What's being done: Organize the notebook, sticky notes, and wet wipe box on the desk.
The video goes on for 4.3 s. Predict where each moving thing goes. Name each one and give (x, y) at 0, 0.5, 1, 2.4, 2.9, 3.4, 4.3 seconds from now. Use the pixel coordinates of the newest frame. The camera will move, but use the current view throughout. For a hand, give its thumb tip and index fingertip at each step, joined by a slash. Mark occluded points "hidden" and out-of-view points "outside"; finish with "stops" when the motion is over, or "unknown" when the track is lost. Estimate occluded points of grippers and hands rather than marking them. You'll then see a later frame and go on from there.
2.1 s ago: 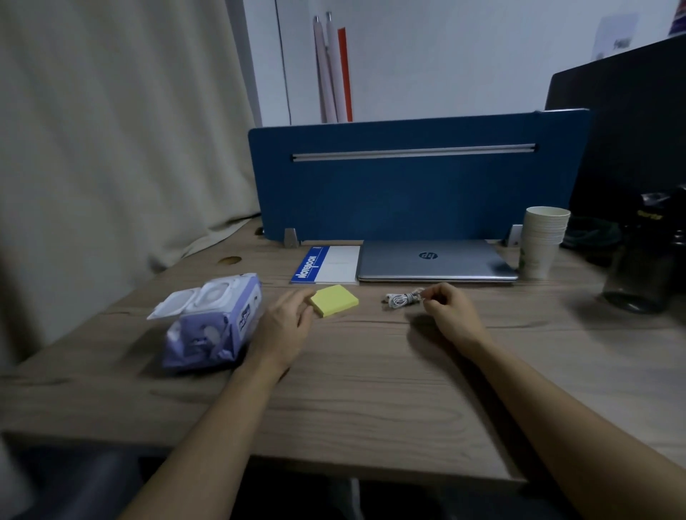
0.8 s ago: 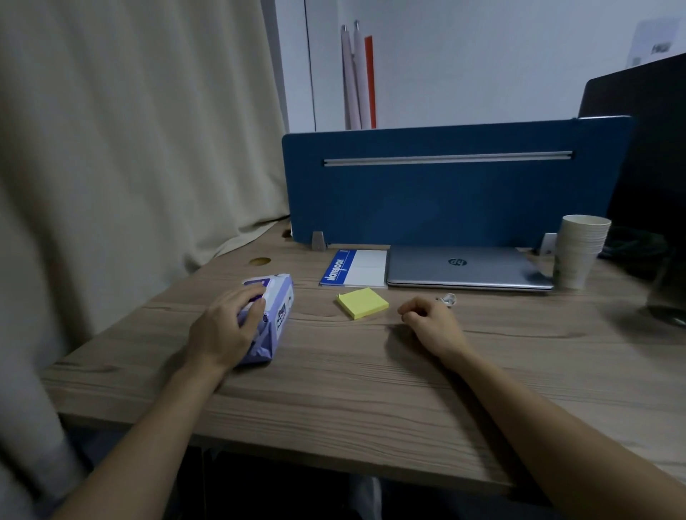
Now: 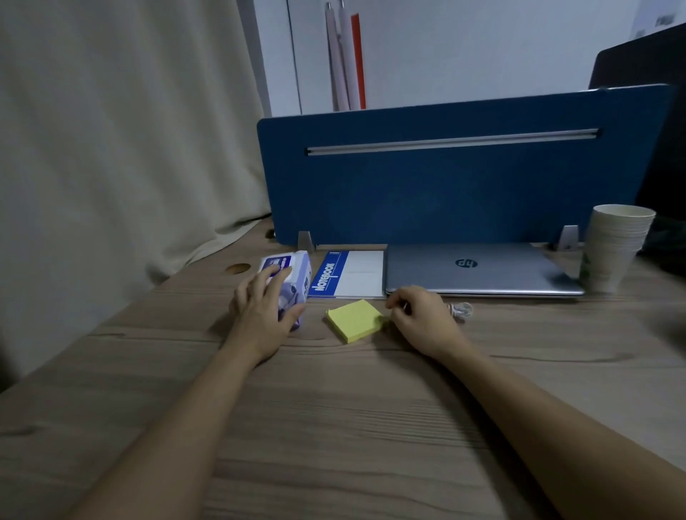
purple wet wipes pack: (287, 281) (305, 255) (306, 249) (300, 256) stops
yellow sticky note pad: (356, 321) (356, 321) (356, 321) (354, 254) (372, 267) (359, 265) (359, 265)
coiled white cable: (460, 311) (460, 311) (460, 311) (460, 311) (460, 311) (445, 311) (357, 274)
left hand: (303, 303)/(285, 266) (307, 267)/(297, 243) (321, 269)/(312, 246) (365, 261)/(339, 248) (382, 268)/(378, 259) (434, 317)/(434, 291) (345, 275)/(346, 272)
right hand: (395, 305)/(387, 308) (387, 279)/(386, 280) (388, 283)/(387, 284) (435, 279)/(434, 282) (467, 281)/(457, 282) (462, 318)/(464, 312) (441, 303)/(438, 290)

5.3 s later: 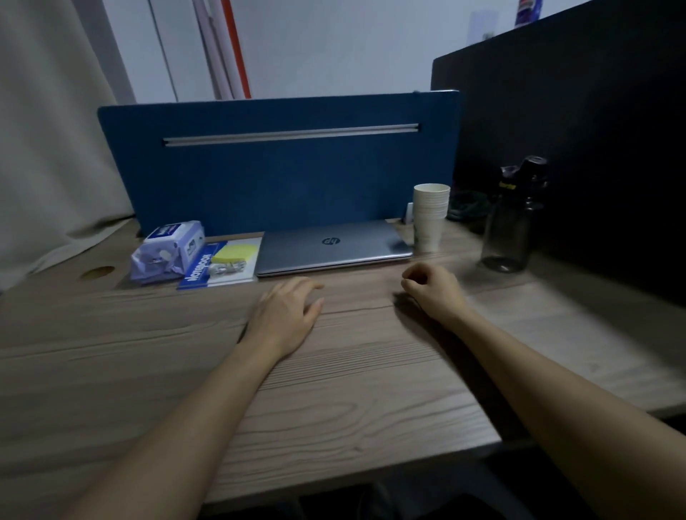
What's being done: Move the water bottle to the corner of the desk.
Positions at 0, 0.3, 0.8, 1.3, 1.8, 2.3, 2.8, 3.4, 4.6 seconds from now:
stack of paper cups: (430, 218) (430, 218) (428, 216) (404, 204) stops
dark translucent water bottle: (513, 218) (513, 218) (513, 218) (513, 218) (513, 218) (513, 218) (513, 218) (479, 209) (433, 189)
left hand: (321, 296)/(322, 283) (344, 287)/(346, 274) (354, 257)/(350, 249) (359, 253)/(351, 246) (361, 254)/(351, 245) (385, 272)/(377, 256) (439, 294)/(433, 278) (401, 272)/(398, 254) (394, 253)/(374, 238)
right hand: (402, 282)/(402, 279) (427, 281)/(433, 271) (426, 249)/(433, 243) (400, 233)/(409, 235) (399, 226)/(404, 233) (436, 254)/(443, 247) (522, 274)/(529, 268) (474, 252)/(490, 242) (430, 227)/(444, 225)

